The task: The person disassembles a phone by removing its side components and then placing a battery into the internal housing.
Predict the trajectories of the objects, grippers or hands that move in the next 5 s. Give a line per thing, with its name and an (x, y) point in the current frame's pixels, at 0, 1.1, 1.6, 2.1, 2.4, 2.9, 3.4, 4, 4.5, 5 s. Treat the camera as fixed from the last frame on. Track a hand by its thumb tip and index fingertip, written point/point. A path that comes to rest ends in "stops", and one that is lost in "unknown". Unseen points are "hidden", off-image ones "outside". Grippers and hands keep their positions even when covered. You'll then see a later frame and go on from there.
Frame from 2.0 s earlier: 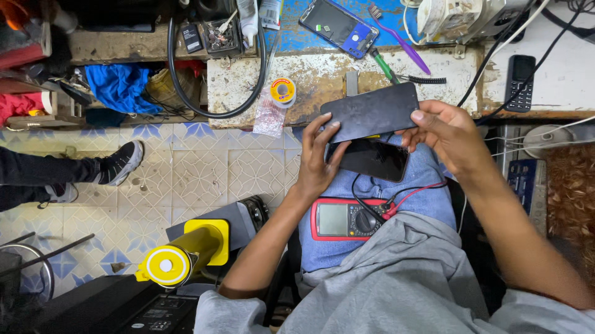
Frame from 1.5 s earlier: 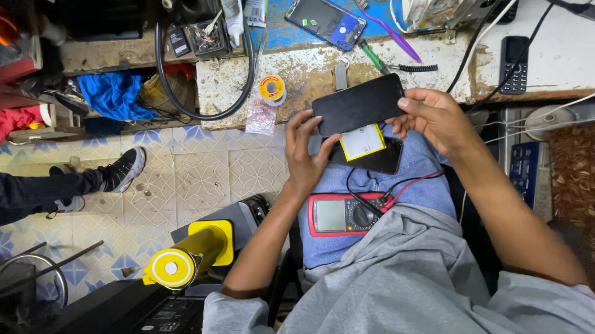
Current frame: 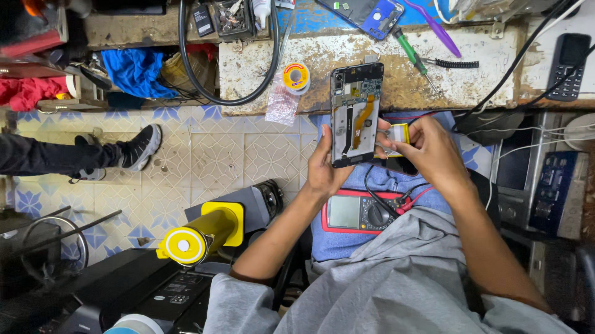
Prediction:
black smartphone with open back: (356, 114) (363, 122) (373, 130) (374, 128) (375, 129) (379, 130) (377, 130) (375, 130) (376, 135) (382, 137)
yellow-edged phone battery: (396, 139) (386, 164) (402, 171) (381, 178) (381, 178) (387, 174) (385, 176) (384, 180) (397, 170) (386, 152)
left hand: (326, 124)/(375, 113) (338, 130)/(367, 122) (347, 139)/(393, 136) (351, 141)/(375, 124) (351, 141)/(377, 124) (354, 143)/(382, 125) (353, 142)/(379, 123) (351, 147)/(381, 122) (348, 145)/(383, 128) (348, 152)/(389, 135)
right hand: (393, 147)/(412, 137) (394, 172)/(387, 138) (416, 159)/(404, 145) (392, 164)/(362, 143) (389, 163)/(363, 138) (389, 160)/(377, 122) (391, 161)/(372, 132) (391, 166)/(367, 134) (410, 160)/(419, 133) (397, 135)/(403, 123)

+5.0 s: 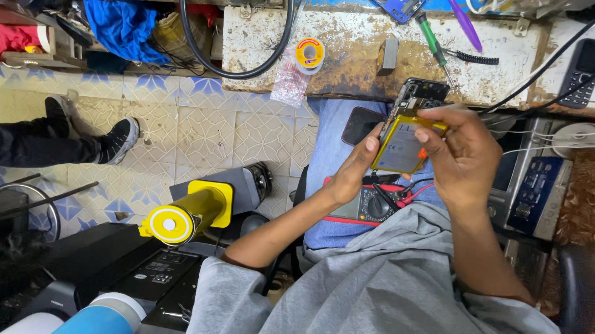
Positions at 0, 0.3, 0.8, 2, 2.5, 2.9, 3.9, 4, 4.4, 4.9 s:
black smartphone with open back: (406, 129) (405, 128) (403, 128) (408, 134) (409, 138) (393, 130) (417, 142) (420, 142) (422, 147) (418, 143)
yellow-edged phone battery: (406, 146) (407, 148) (411, 154) (402, 156) (401, 157) (390, 147) (404, 160) (407, 160) (411, 165) (409, 158)
left hand: (372, 142)/(410, 128) (371, 139)/(411, 128) (369, 136)/(403, 117) (382, 150)/(410, 131) (394, 158)/(408, 143) (382, 149)/(397, 134) (410, 165)/(421, 145) (413, 165)/(423, 146) (417, 172)/(423, 152) (418, 165)/(427, 154)
right hand: (421, 128)/(429, 116) (420, 130)/(427, 120) (431, 131)/(446, 124) (416, 130)/(422, 128) (425, 142)/(450, 122) (403, 171)/(429, 130) (430, 140)/(434, 114) (432, 140)/(435, 115) (435, 143)/(440, 126) (434, 136)/(436, 126)

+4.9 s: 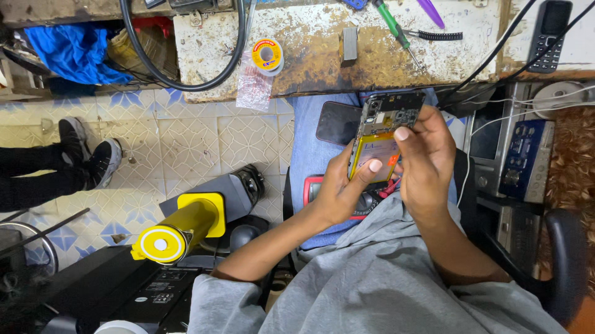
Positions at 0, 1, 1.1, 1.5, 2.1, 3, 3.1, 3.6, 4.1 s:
black smartphone with open back: (383, 139) (346, 126) (354, 130) (377, 128) (363, 132) (329, 127) (325, 122) (334, 118) (335, 120)
yellow-edged phone battery: (376, 156) (352, 142) (360, 146) hidden hidden (338, 136) (335, 131) (341, 125) (341, 126)
left hand: (385, 163)/(393, 148) (350, 152)/(354, 130) (361, 162)/(360, 130) (350, 150)/(338, 106) (383, 175)/(352, 106) (357, 158)/(322, 86) (353, 154)/(318, 84) (358, 145)/(327, 80) (359, 145)/(328, 79)
right hand: (397, 130)/(399, 118) (380, 144)/(370, 130) (383, 140)/(370, 129) (376, 153)/(350, 140) (368, 165)/(359, 153) (366, 151)/(352, 146) (374, 142)/(360, 139) (420, 40)/(431, 16) (428, 26)/(431, 24)

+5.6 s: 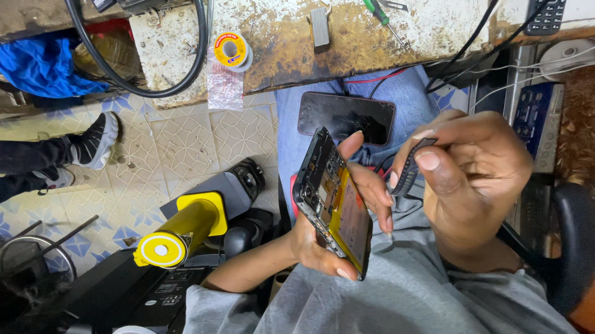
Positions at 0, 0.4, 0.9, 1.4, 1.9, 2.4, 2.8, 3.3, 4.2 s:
black smartphone with open back: (335, 202) (332, 205) (332, 205) (333, 208) (335, 201) (334, 133) (315, 120) (307, 123) (306, 128)
black ribbed plastic strip: (411, 164) (410, 169) (409, 167) (405, 165) (400, 142) (406, 31) outside (381, 15) (381, 15)
left hand: (348, 275)/(353, 135) (348, 277)/(353, 137) (347, 277)/(351, 137) (349, 283)/(354, 140) (355, 270)/(351, 133) (367, 170)/(310, 106) (347, 145)/(287, 98) (341, 144)/(281, 96) (321, 148)/(283, 97)
right hand: (425, 151)/(437, 138) (427, 160)/(439, 142) (424, 154)/(438, 142) (422, 150)/(422, 134) (411, 121)/(413, 108) (415, 1)/(420, 4) outside (363, 106)/(360, 108) (337, 166)/(340, 146)

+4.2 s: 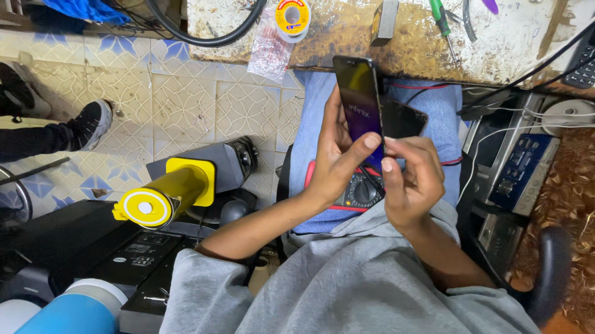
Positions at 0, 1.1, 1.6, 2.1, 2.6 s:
black smartphone with open back: (362, 113) (371, 151) (367, 139) (368, 137) (368, 142)
yellow-edged phone battery: hidden (378, 162) (373, 150) (371, 142) hidden
left hand: (376, 136)/(343, 76) (388, 188)/(378, 104) (385, 157)/(369, 93) (385, 154)/(366, 89) (386, 160)/(366, 92)
right hand: (384, 158)/(390, 139) (401, 232)/(398, 189) (480, 31)/(467, 21) (461, 12)/outside (467, 15)/(452, 3)

